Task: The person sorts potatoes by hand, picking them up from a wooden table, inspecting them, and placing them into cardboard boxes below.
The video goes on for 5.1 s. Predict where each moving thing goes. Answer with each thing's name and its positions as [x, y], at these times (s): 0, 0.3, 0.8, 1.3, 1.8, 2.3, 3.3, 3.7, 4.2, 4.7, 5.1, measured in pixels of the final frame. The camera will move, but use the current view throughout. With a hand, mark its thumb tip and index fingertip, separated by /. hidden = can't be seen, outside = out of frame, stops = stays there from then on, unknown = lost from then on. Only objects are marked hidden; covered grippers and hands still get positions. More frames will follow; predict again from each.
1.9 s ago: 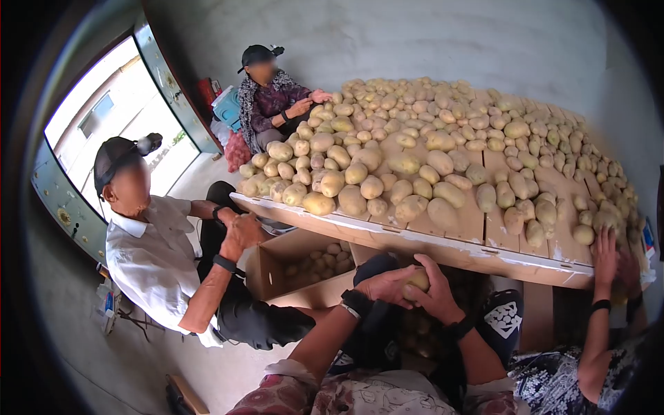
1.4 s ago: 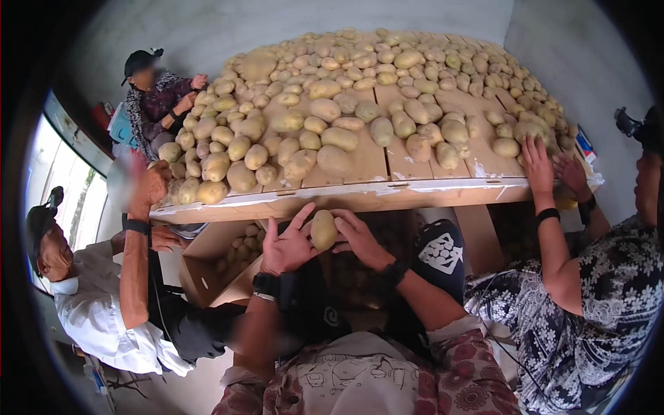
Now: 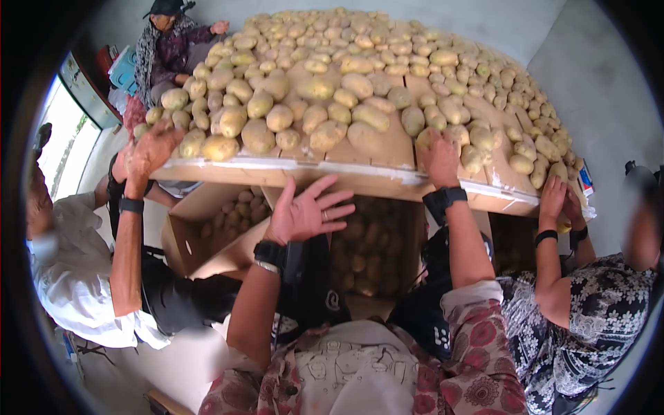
large potato with a hole: hidden hidden hidden hidden hidden hidden [340, 217] [325, 221] [321, 220] [316, 221] [350, 217]
left hand: [288, 173]/[336, 176] [272, 176]/[319, 177] [260, 178]/[307, 177] [288, 173]/[327, 178] [308, 178]/[336, 182] [309, 189]/[336, 187] [321, 196]/[356, 201] [308, 192]/[344, 211] [306, 189]/[345, 206] [299, 190]/[342, 204] [324, 192]/[359, 195]
right hand: [425, 150]/[431, 131] [423, 151]/[434, 130] [375, 232]/[374, 237] [351, 226]/[350, 217] [350, 233]/[351, 226] [357, 248]/[359, 241] [352, 222]/[357, 195] [382, 187]/[373, 192] [419, 183]/[414, 186] [496, 188]/[490, 187] [457, 179]/[445, 181]

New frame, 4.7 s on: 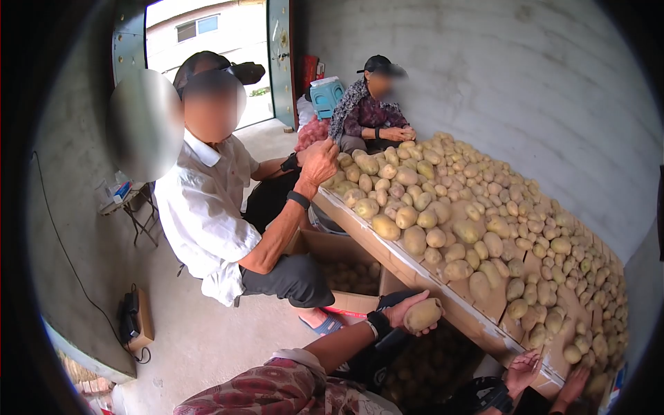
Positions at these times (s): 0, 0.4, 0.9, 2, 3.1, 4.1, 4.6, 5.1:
large potato with a hole: [422, 314] [442, 326] [457, 328] [462, 329] [489, 320] [486, 344] [472, 336] [462, 330]
left hand: [427, 290]/[444, 314] [438, 301]/[455, 316] [453, 310]/[475, 326] [465, 337]/[463, 314] [483, 299]/[499, 323] [479, 328]/[496, 339] [459, 329]/[478, 321] [449, 318]/[470, 316]
right hand: [541, 359]/[537, 356] [519, 336]/[511, 334] [512, 337]/[499, 332] [474, 343]/[472, 333] [477, 335]/[474, 332] [477, 336]/[474, 333] [490, 345]/[497, 330] [471, 342]/[488, 320]

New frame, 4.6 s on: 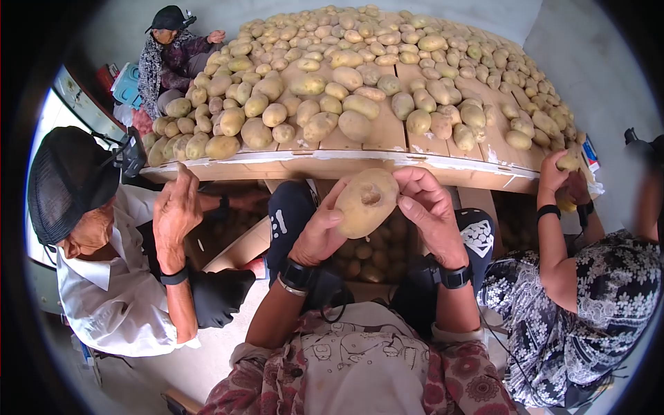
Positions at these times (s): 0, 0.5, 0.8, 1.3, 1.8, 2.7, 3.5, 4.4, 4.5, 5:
left hand: [337, 210]/[367, 175] [312, 207]/[347, 179] [313, 211]/[343, 179] [327, 218]/[349, 183] [359, 234]/[354, 182] [356, 209]/[356, 178] [324, 177]/[361, 194] [325, 178]/[362, 192] [327, 179]/[358, 188] [334, 191]/[360, 187]
right hand: [399, 201]/[394, 176] [367, 214]/[370, 172] [361, 213]/[364, 176] [368, 217]/[373, 177] [376, 220]/[380, 174] [370, 209]/[378, 165] [360, 211]/[365, 172] [372, 194]/[363, 179] [370, 195]/[365, 175] [375, 194]/[377, 167]

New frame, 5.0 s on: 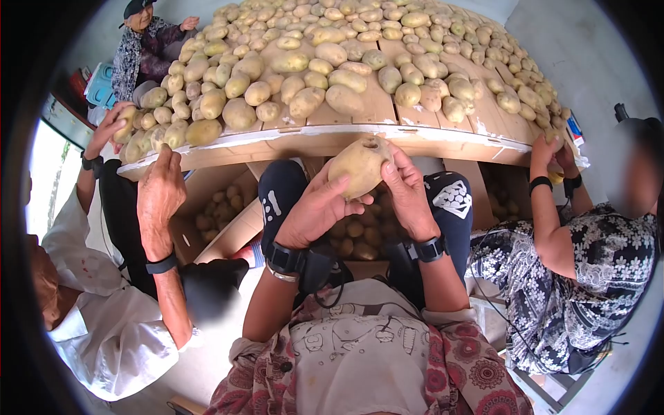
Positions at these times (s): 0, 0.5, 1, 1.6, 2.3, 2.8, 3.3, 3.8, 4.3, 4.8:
large potato with a hole: [358, 167] [359, 160] [356, 162] [332, 162] [381, 88] [379, 99] [379, 97] [374, 100] stops
left hand: [336, 163]/[361, 159] [336, 162]/[350, 146] [363, 190]/[334, 120] [345, 169]/[326, 151] [397, 102]/[388, 73] [382, 111]/[383, 86] [386, 108]/[376, 87] [350, 211]/[347, 201] [352, 218]/[351, 205] [352, 220]/[352, 207]
right hand: [379, 165]/[377, 138] [369, 176]/[381, 135] [363, 181]/[370, 141] [374, 188]/[367, 177] [372, 189]/[366, 180] [373, 193]/[369, 184] [375, 189]/[371, 180] [374, 183]/[370, 175] [371, 187]/[368, 180] [371, 189]/[367, 181]

